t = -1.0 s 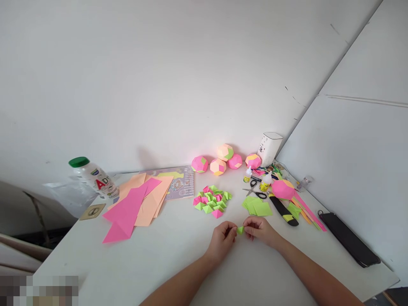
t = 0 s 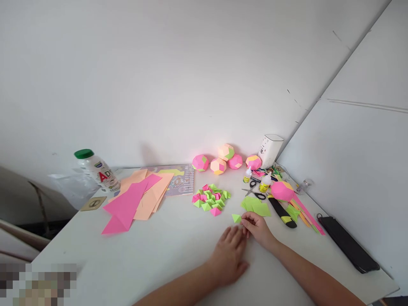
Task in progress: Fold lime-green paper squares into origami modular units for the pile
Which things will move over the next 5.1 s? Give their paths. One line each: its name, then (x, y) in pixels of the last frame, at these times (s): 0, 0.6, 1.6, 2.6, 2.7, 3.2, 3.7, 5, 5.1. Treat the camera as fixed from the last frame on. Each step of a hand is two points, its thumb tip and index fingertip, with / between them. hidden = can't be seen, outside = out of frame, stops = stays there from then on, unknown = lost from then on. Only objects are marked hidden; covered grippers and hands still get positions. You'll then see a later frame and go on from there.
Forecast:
folded lime-green origami unit: (236, 218) (213, 214) stops
lime-green paper square: (258, 207) (258, 207) (249, 207) (234, 219) (225, 224) (231, 220) (231, 218) stops
left hand: (246, 261)/(248, 242) (252, 280)/(254, 241) (248, 279)/(252, 245) (225, 218)/(232, 214) (225, 216)/(230, 212) (229, 218)/(236, 222) (234, 222)/(232, 227) (232, 220)/(231, 223) (233, 220)/(231, 223)
right hand: (240, 220)/(241, 222) (218, 215)/(216, 216) (252, 214)/(250, 205) (243, 225)/(239, 223) (233, 233)/(229, 232) (235, 219)/(235, 224) (234, 221)/(234, 218) (232, 221)/(236, 228) (232, 222)/(236, 228)

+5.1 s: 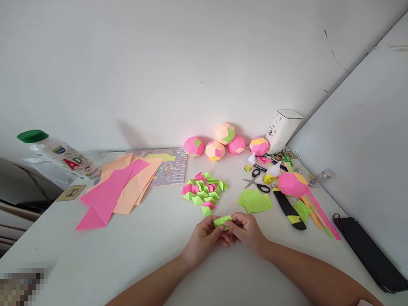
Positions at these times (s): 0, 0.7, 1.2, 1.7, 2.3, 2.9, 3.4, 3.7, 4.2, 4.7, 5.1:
left hand: (227, 224)/(226, 225) (227, 224)/(226, 225) (227, 225)/(225, 229) (227, 225)/(223, 230) (229, 229)/(224, 236) (230, 228)/(225, 236) (229, 229)/(225, 235) (227, 227)/(223, 232) (229, 228)/(225, 234) (216, 217)/(216, 223) (219, 218)/(219, 218)
right hand: (227, 223)/(232, 230) (228, 221)/(234, 231) (227, 224)/(234, 231) (228, 223)/(236, 231) (228, 223)/(236, 231) (228, 223)/(235, 231) (229, 235)/(230, 237) (231, 230)/(233, 231) (227, 228)/(229, 233) (230, 222)/(232, 225) (228, 223)/(228, 224)

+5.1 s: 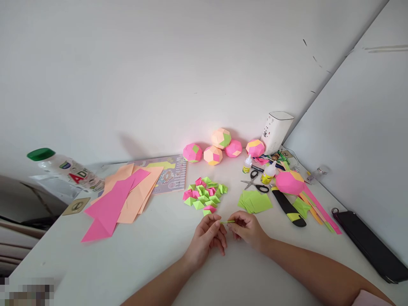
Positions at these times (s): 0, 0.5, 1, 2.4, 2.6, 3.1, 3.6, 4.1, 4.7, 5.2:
left hand: (219, 220)/(220, 219) (220, 222)/(223, 221) (220, 225)/(224, 217) (222, 221)/(221, 225) (220, 223)/(220, 226) (220, 222)/(225, 224) (226, 228)/(227, 230) (225, 228)/(226, 231) (224, 226)/(225, 224) (226, 227)/(227, 231)
right hand: (228, 225)/(229, 225) (229, 224)/(229, 224) (230, 223)/(230, 223) (229, 236)/(229, 233) (228, 238)/(222, 236) (226, 230)/(224, 232) (228, 227)/(228, 230) (228, 227)/(229, 229) (227, 224)/(228, 230) (228, 224)/(230, 232)

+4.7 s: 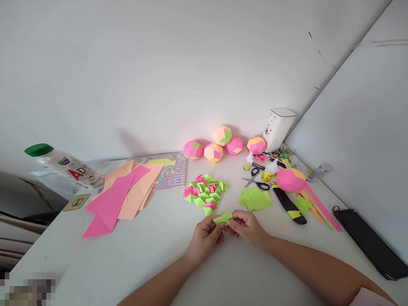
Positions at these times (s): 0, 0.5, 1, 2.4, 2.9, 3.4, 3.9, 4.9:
lime-green paper square: (223, 218) (224, 219) (224, 220) (225, 222) (227, 224) (231, 224) (229, 221) (227, 218)
left hand: (225, 223)/(225, 221) (227, 224)/(228, 228) (227, 224)/(226, 233) (229, 227)/(224, 237) (231, 231)/(224, 239) (233, 231)/(228, 238) (230, 227)/(227, 233) (226, 222)/(214, 223)
right hand: (228, 221)/(229, 227) (229, 221)/(231, 229) (230, 221)/(233, 229) (232, 228)/(234, 229) (246, 224)/(243, 218) (238, 233)/(244, 223) (231, 228)/(234, 215) (238, 222)/(242, 217)

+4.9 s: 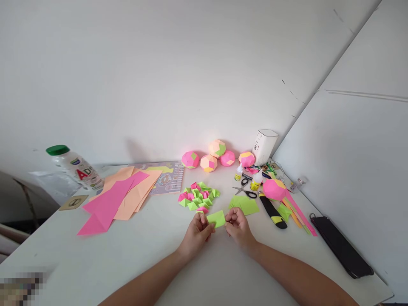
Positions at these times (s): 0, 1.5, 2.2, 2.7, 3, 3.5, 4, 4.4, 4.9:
lime-green paper square: (216, 219) (221, 231) (220, 226) (220, 226) (219, 227) (218, 229) (218, 228) (218, 230) (218, 232)
left hand: (215, 222)/(204, 224) (218, 229)/(217, 223) (218, 231)/(220, 218) (217, 229)/(222, 221) (216, 230)/(223, 222) (216, 230)/(223, 223) (218, 228)/(218, 227) (218, 228)/(217, 224) (217, 226)/(215, 223)
right hand: (226, 223)/(230, 219) (220, 228)/(232, 234) (221, 225)/(222, 231) (221, 224)/(222, 220) (221, 224)/(220, 221) (221, 224)/(221, 224) (222, 223)/(222, 224) (220, 226)/(217, 225) (220, 226)/(217, 224)

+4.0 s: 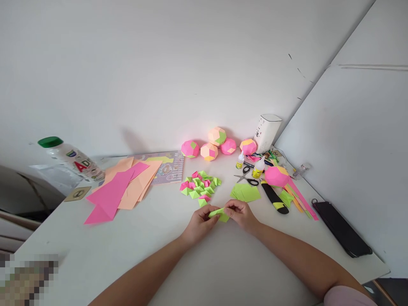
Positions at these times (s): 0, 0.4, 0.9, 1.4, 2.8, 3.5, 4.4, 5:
lime-green paper square: (221, 214) (221, 217) (222, 218) (223, 220) (224, 223) (222, 223) (225, 221) (223, 219)
right hand: (225, 210)/(225, 211) (223, 212)/(220, 212) (223, 213)/(220, 211) (223, 213)/(221, 213) (222, 216)/(222, 217) (222, 218)/(223, 221) (225, 213)/(226, 218) (225, 211)/(228, 212)

